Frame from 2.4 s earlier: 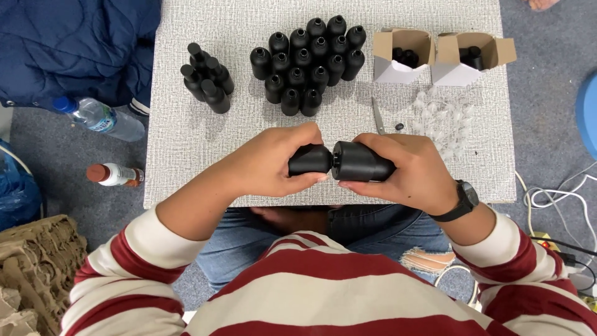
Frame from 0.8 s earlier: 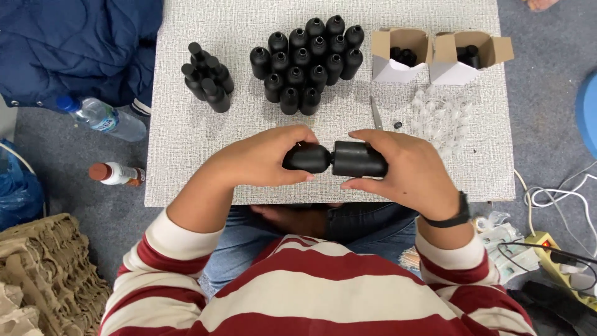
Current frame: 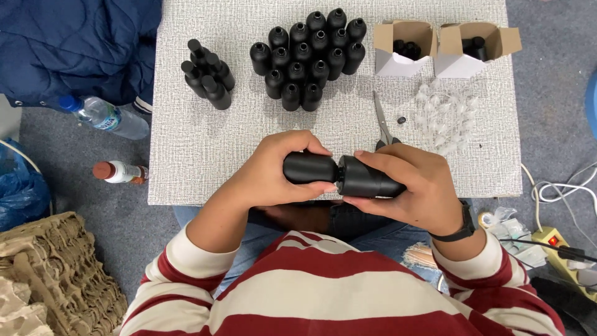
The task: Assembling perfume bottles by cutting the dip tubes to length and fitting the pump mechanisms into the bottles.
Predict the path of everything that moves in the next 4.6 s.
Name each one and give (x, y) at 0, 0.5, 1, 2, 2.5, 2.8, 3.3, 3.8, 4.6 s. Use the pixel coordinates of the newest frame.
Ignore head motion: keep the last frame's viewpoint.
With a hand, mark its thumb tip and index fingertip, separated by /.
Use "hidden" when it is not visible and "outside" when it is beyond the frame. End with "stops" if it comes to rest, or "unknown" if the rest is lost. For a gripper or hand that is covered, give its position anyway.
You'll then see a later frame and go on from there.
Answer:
black perfume bottle with pump: (311, 168) (310, 162) (305, 157) (311, 154) (307, 149) (315, 155) (312, 171) (304, 168) (302, 163)
black cylindrical pressing tool: (371, 179) (375, 175) (370, 169) (379, 159) (387, 155) (383, 158) (369, 174) (361, 173) (368, 164)
left hand: (329, 188)/(326, 157) (326, 186)/(324, 155) (322, 180)/(319, 149) (315, 167)/(323, 124) (307, 145)/(307, 135) (320, 175)/(317, 145) (322, 186)/(315, 165) (315, 178)/(308, 161) (303, 178)/(308, 145)
right hand: (353, 193)/(358, 154) (355, 198)/(363, 152) (348, 194)/(357, 146) (372, 184)/(369, 142) (375, 188)/(379, 138) (364, 187)/(371, 140) (350, 196)/(356, 158) (341, 194)/(352, 154) (350, 188)/(358, 146)

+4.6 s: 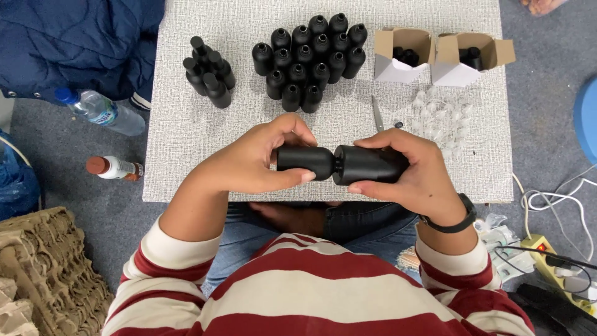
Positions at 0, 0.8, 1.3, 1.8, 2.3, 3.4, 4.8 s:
black perfume bottle with pump: (306, 161) (303, 153) (316, 156) (314, 153) (307, 159) (300, 143) (331, 193)
black cylindrical pressing tool: (370, 165) (383, 160) (376, 163) (374, 163) (366, 168) (340, 118) (340, 118)
left hand: (306, 176)/(312, 144) (299, 145)/(307, 144) (320, 146)/(317, 145) (322, 142)/(316, 142) (311, 154)/(310, 149) (284, 154)/(302, 125) (312, 180)/(342, 175)
right hand: (352, 188)/(361, 147) (360, 182)/(374, 138) (355, 183)/(368, 144) (353, 182)/(370, 142) (346, 189)/(358, 150) (324, 127)/(361, 79) (352, 194)/(351, 169)

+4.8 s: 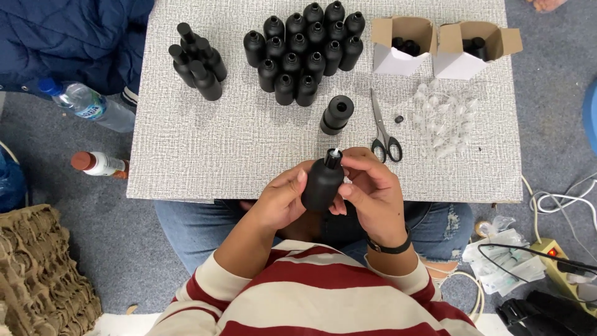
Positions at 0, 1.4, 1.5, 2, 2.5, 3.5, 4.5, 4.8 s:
black perfume bottle with pump: (323, 184) (299, 156) (298, 153) (314, 157) (277, 123) (269, 140) (284, 149) (289, 162)
black cylindrical pressing tool: (337, 115) (361, 112) (377, 118) (376, 133) (328, 155) (314, 175) (344, 167) (345, 163)
left hand: (303, 170)/(334, 166) (313, 173)/(307, 142) (315, 170)/(302, 138) (332, 172)/(323, 146) (280, 119)/(269, 98) (234, 88)/(252, 122) (290, 150)/(292, 120) (298, 178)/(292, 158)
right hand: (344, 184)/(342, 159) (377, 98)/(389, 83) (394, 109)/(409, 85) (428, 120)/(411, 94) (312, 181)/(326, 140) (301, 185)/(327, 158) (337, 190)/(338, 141) (334, 188)/(333, 144)

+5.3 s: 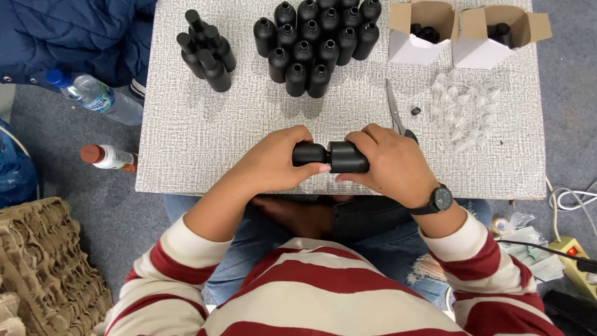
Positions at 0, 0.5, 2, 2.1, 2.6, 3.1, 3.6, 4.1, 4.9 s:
black perfume bottle with pump: (310, 155) (314, 164) (317, 154) (320, 157) (340, 165) (343, 162) (326, 138) (327, 131) (328, 167)
black cylindrical pressing tool: (359, 158) (361, 166) (379, 121) (371, 120) (368, 116) stops
small black spray nozzle: (415, 111) (415, 111) (415, 111) (415, 111) (415, 111) (415, 111) (415, 111) (420, 108) (404, 149)
left hand: (323, 167)/(310, 151) (326, 175)/(313, 156) (298, 122)/(337, 155) (300, 122)/(345, 156) (333, 169)/(351, 145) (359, 185)/(354, 141) (338, 149)/(326, 124) (336, 141)/(327, 118) (321, 157)/(345, 145)
right hand: (342, 178)/(349, 138) (351, 181)/(356, 144) (374, 139)/(386, 110) (365, 135)/(376, 99) (384, 133)/(382, 101) (382, 168)/(377, 142) (356, 140)/(366, 113) (421, 113)/(416, 102) (419, 148)/(413, 147)

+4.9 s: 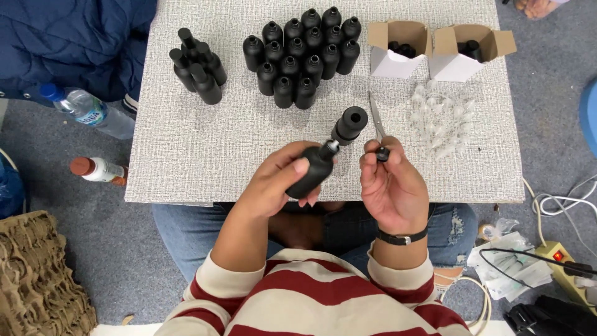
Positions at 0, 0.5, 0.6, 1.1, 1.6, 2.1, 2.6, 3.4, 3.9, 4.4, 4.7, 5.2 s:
black perfume bottle with pump: (311, 171) (320, 181) (319, 178) (314, 172) (313, 175) (312, 176) (309, 179) (310, 178) (303, 180) (298, 182) (296, 181) (314, 170)
small black spray nozzle: (382, 154) (370, 159) (370, 157) (357, 153) (352, 156) (349, 158) (345, 165) (333, 152) (327, 156) (319, 158) (315, 157) (331, 134)
left hand: (304, 161)/(327, 150) (320, 181)/(335, 167) (321, 180)/(332, 163) (321, 176)/(324, 162) (320, 177)/(323, 167) (320, 177)/(321, 168) (315, 175)/(319, 172) (305, 164)/(321, 165) (302, 165)/(313, 169) (296, 164)/(311, 167) (294, 163)/(307, 167) (305, 149)/(323, 160)
right hand: (396, 153)/(391, 152) (383, 162)/(377, 148) (381, 161)/(378, 148) (367, 158)/(366, 145) (364, 160)/(362, 149) (353, 162)/(355, 153) (346, 169)/(352, 165) (338, 161)/(337, 147) (326, 164)/(332, 156) (319, 164)/(324, 163) (316, 163)/(320, 161) (332, 146)/(334, 128)

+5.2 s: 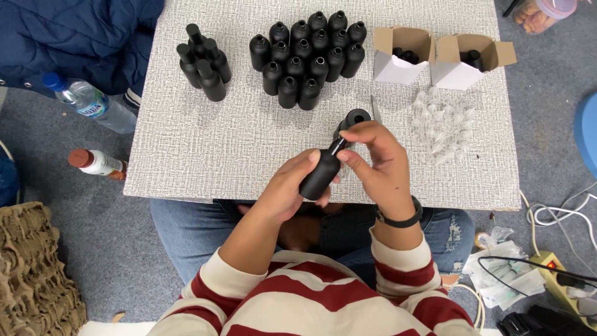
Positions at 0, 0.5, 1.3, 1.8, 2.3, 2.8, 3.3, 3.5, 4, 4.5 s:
black perfume bottle with pump: (320, 174) (335, 152) (343, 130) (341, 128) (345, 130) (352, 132) stops
small black spray nozzle: (341, 139) (343, 114) (346, 97) (338, 90) (344, 91) (324, 108) (318, 115) (317, 118) (315, 118) (312, 120)
left hand: (313, 152)/(329, 164) (320, 134)/(334, 129) (327, 119)/(336, 113) (324, 124)/(326, 122) (339, 131)/(340, 116) (329, 123)/(327, 103) (323, 125)/(322, 103) (323, 127)/(323, 109) (318, 123)/(317, 108) (321, 126)/(317, 113)
right hand: (339, 152)/(342, 134) (347, 146)/(341, 118) (334, 152)/(355, 103) (333, 154)/(360, 101) (326, 155)/(363, 104) (340, 145)/(367, 114) (366, 150)/(370, 115) (360, 151)/(371, 114) (356, 155)/(370, 118) (357, 154)/(368, 121)

